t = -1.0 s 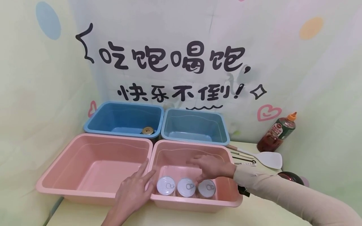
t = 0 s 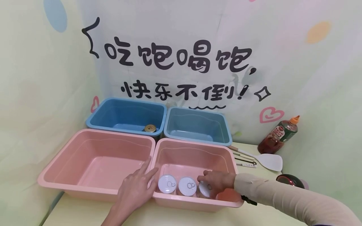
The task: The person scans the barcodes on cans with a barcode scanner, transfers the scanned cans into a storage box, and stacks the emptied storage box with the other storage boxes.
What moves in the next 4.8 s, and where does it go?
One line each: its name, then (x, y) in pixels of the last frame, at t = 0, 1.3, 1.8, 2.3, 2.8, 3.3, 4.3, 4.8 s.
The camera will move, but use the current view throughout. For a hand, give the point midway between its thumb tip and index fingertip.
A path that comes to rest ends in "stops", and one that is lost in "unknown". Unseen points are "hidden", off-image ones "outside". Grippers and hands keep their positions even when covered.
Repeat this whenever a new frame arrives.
green-label can with white pull-tab lid: (206, 189) (205, 184) (216, 161) (247, 158) (265, 172) (269, 180) (270, 174) (262, 148)
right hand: (205, 194) (204, 186) (219, 163) (249, 158) (268, 173) (274, 182) (273, 176) (264, 149)

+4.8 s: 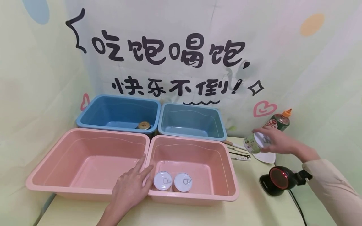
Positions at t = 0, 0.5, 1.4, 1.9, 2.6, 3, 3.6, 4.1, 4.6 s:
green-label can with white pull-tab lid: (256, 143) (234, 123) (196, 117) (182, 124) (173, 128) (172, 129) (170, 129) stops
right hand: (258, 143) (235, 122) (195, 115) (180, 120) (173, 126) (173, 128) stops

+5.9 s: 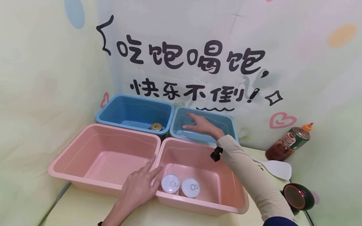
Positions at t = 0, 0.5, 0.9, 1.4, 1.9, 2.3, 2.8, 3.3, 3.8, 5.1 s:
yellow-label can with white pull-tab lid: (190, 188) (190, 188) (190, 188) (190, 188) (189, 188) (187, 189) (188, 187) (188, 187) (191, 177) (238, 161)
right hand: (185, 121) (184, 147) (182, 163) (189, 191) (188, 191) (185, 193) (186, 193) (186, 191) (188, 179) (240, 162)

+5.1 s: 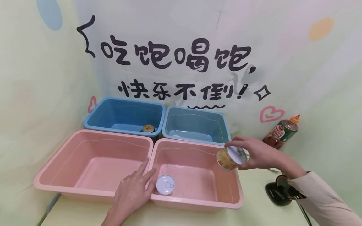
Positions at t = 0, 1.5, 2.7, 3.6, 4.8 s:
yellow-label can with white pull-tab lid: (231, 158) (271, 175) (270, 183) (268, 183) (269, 188)
right hand: (232, 158) (274, 175) (272, 183) (271, 184) (272, 189)

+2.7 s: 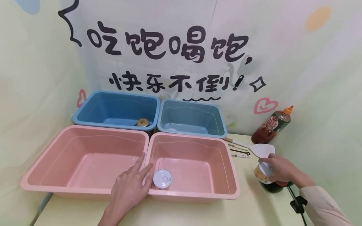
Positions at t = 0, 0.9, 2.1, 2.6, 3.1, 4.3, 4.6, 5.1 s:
yellow-label can with white pull-tab lid: (265, 173) (262, 173) (263, 178) (265, 176) (266, 172) (267, 174) (267, 164) (262, 138)
right hand: (267, 173) (266, 173) (266, 179) (267, 177) (268, 173) (271, 176) (269, 165) (265, 140)

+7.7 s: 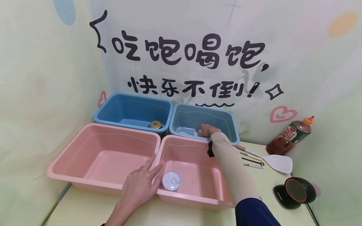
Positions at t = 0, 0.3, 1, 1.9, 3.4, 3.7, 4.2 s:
orange-label can with white pull-tab lid: (171, 181) (171, 181) (171, 181) (171, 181) (169, 182) (170, 181) (179, 163)
right hand: (198, 133) (196, 135) (196, 136) (181, 138) (165, 185) (167, 184) (176, 164)

